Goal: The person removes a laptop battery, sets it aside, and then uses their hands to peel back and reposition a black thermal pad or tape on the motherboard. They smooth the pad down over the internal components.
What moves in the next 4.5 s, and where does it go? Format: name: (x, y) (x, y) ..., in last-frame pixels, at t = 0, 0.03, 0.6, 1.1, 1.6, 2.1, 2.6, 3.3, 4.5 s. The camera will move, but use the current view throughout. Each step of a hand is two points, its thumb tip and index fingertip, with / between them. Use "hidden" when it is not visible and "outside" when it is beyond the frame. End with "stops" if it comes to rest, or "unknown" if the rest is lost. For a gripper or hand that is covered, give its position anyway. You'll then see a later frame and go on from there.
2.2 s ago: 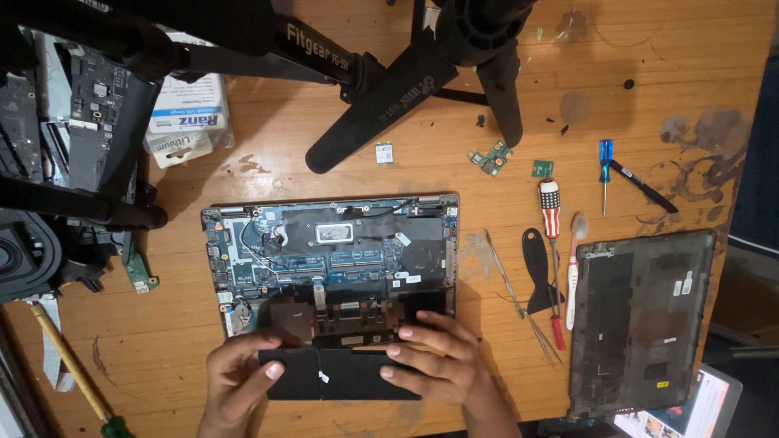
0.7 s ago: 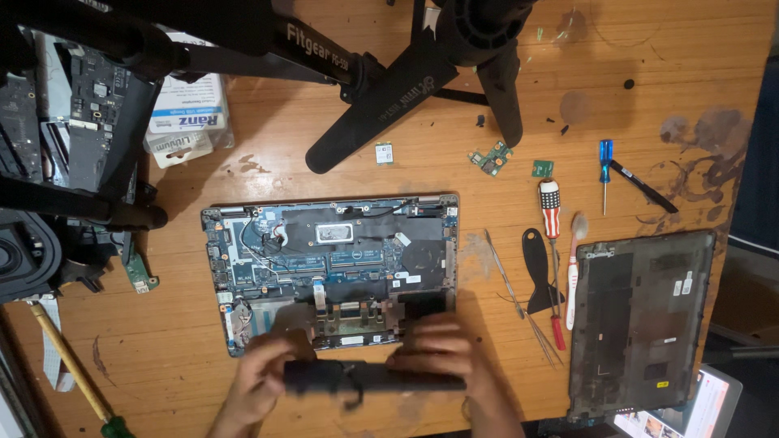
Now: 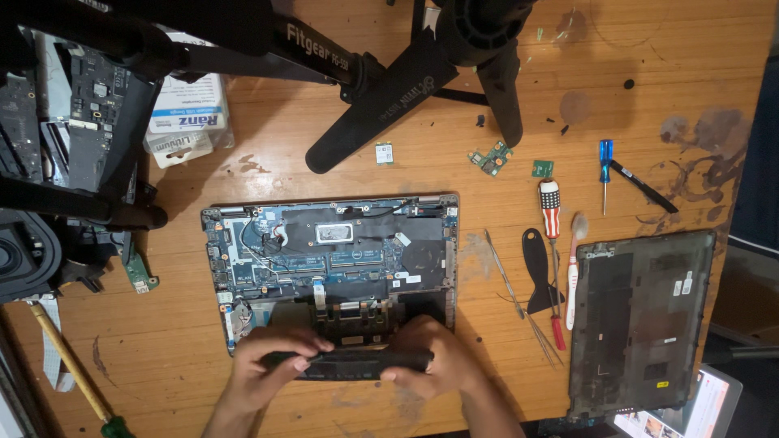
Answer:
black Dell laptop battery: (351, 364) (351, 362) (351, 323) (347, 309) (348, 309) (348, 308) (349, 309) (350, 309) (352, 300)
left hand: (306, 361)/(312, 352) (306, 359)/(314, 349) (264, 345)/(301, 289) (303, 352)/(304, 293) (325, 343)/(310, 307) (326, 342)/(309, 305) (323, 346)/(306, 307) (318, 347)/(310, 301) (311, 341)/(299, 310)
right hand: (388, 374)/(404, 378) (389, 372)/(405, 377) (410, 333)/(398, 304) (408, 321)/(398, 291) (409, 323)/(399, 299) (409, 319)/(400, 292) (409, 322)/(400, 295) (409, 320)/(399, 298) (410, 320)/(404, 288)

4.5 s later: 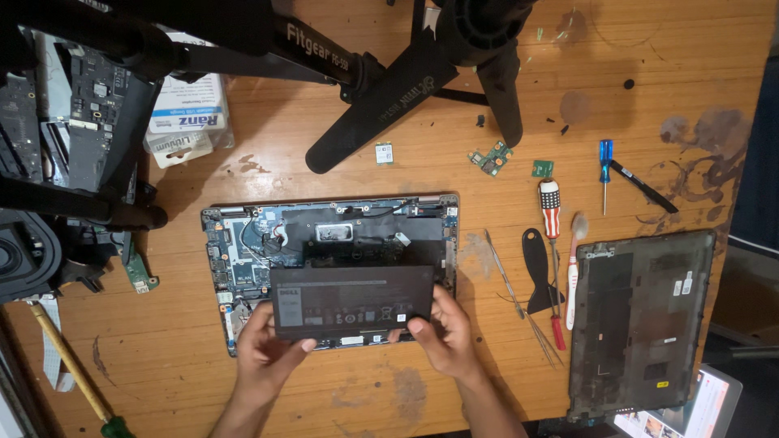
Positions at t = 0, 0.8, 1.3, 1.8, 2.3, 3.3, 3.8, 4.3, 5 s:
black Dell laptop battery: (352, 301) (338, 308) (335, 310) (336, 315) (409, 322) (608, 324) stops
opened laptop with exposed motherboard: (333, 260) (333, 260) (333, 260) (333, 260) (333, 260) (333, 260) (333, 274) (340, 288) (340, 287)
left hand: (311, 342)/(299, 310) (292, 345)/(298, 341) (286, 351)/(294, 344) (278, 354)/(292, 345) (278, 371)/(291, 346) (205, 322)/(210, 313) (205, 307)/(200, 266) (165, 313)/(187, 286) (202, 299)/(202, 291)
right hand: (410, 320)/(404, 288) (389, 348)/(389, 301) (387, 345)/(385, 302) (390, 349)/(387, 306) (473, 350)/(466, 324) (604, 390)/(633, 377) (440, 303)/(465, 276) (455, 297)/(479, 277) (457, 295)/(474, 275)

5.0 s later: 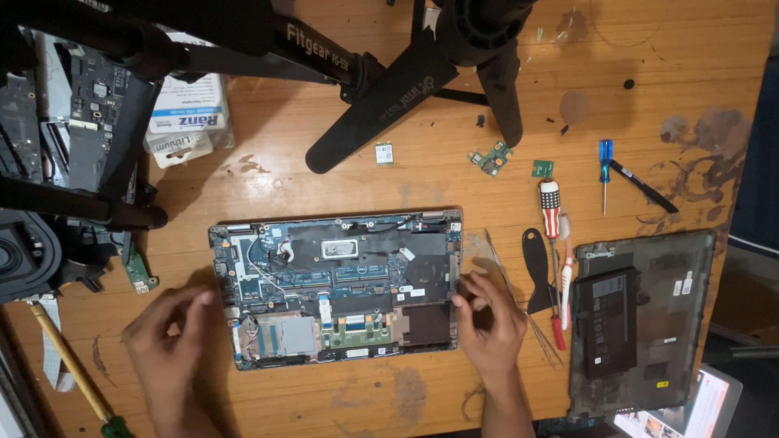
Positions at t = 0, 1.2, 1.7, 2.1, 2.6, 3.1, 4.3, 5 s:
left hand: (200, 299)/(201, 291) (240, 334)/(249, 318) (242, 329)/(250, 321) (242, 355)/(236, 343) (247, 340)/(221, 316) (227, 337)/(222, 331) (207, 341)/(203, 330) (224, 336)/(222, 327)
right hand: (456, 295)/(474, 275) (454, 293)/(465, 277) (453, 280)/(467, 269) (453, 281)/(465, 266) (449, 280)/(463, 264) (448, 281)/(463, 265) (450, 287)/(463, 269) (450, 287)/(464, 268)

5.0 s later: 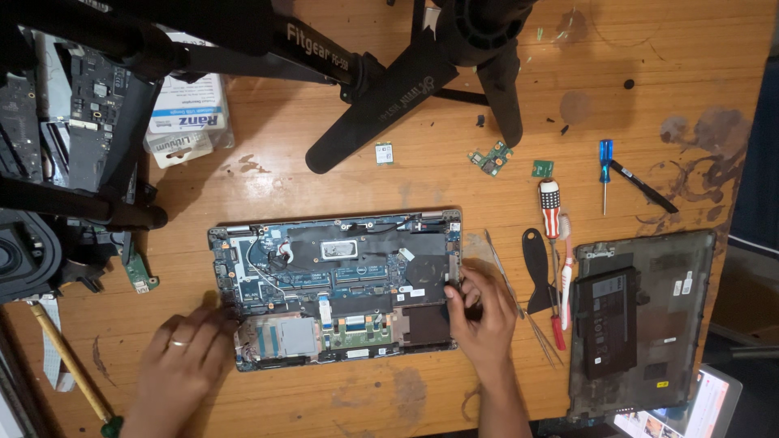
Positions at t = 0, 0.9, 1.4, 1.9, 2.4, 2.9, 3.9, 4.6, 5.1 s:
left hand: (224, 337)/(222, 328) (233, 339)/(223, 334) (236, 348)/(226, 342) (230, 340)/(228, 329) (236, 329)/(228, 325) (238, 333)/(229, 329) (233, 334)/(226, 325) (227, 341)/(227, 329) (230, 339)/(231, 324)

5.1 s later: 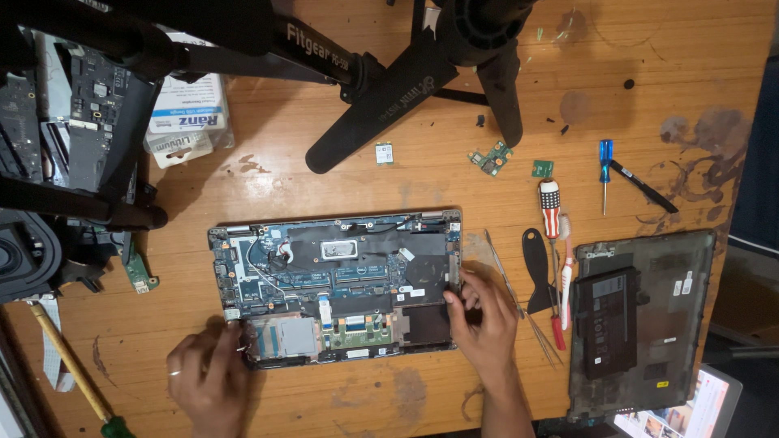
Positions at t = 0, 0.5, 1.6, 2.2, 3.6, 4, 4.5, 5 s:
left hand: (230, 340)/(232, 325) (247, 347)/(235, 323) (228, 334)/(230, 327) (232, 344)/(229, 329) (235, 344)/(227, 328) (231, 342)/(228, 332) (235, 346)/(228, 331) (232, 334)/(223, 331)

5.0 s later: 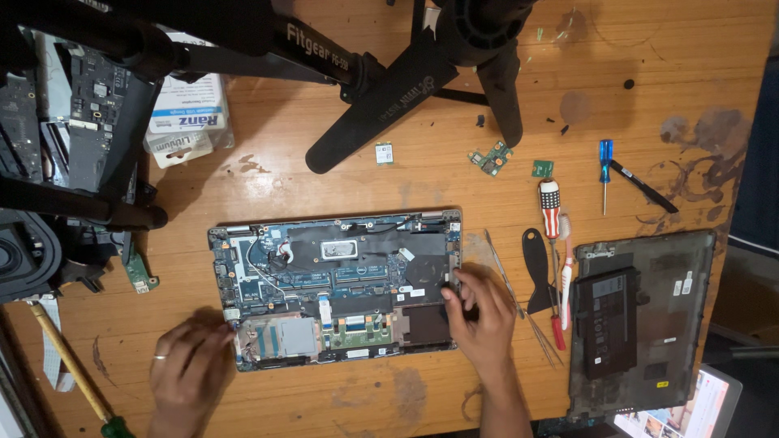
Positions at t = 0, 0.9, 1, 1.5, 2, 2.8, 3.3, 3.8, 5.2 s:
right hand: (446, 289)/(456, 273) (446, 290)/(457, 273) (446, 289)/(457, 274) (448, 290)/(458, 274) (282, 393)/(275, 370) (242, 344)/(246, 331) (242, 340)/(245, 330) (242, 339)/(245, 330) (240, 337)/(251, 332)

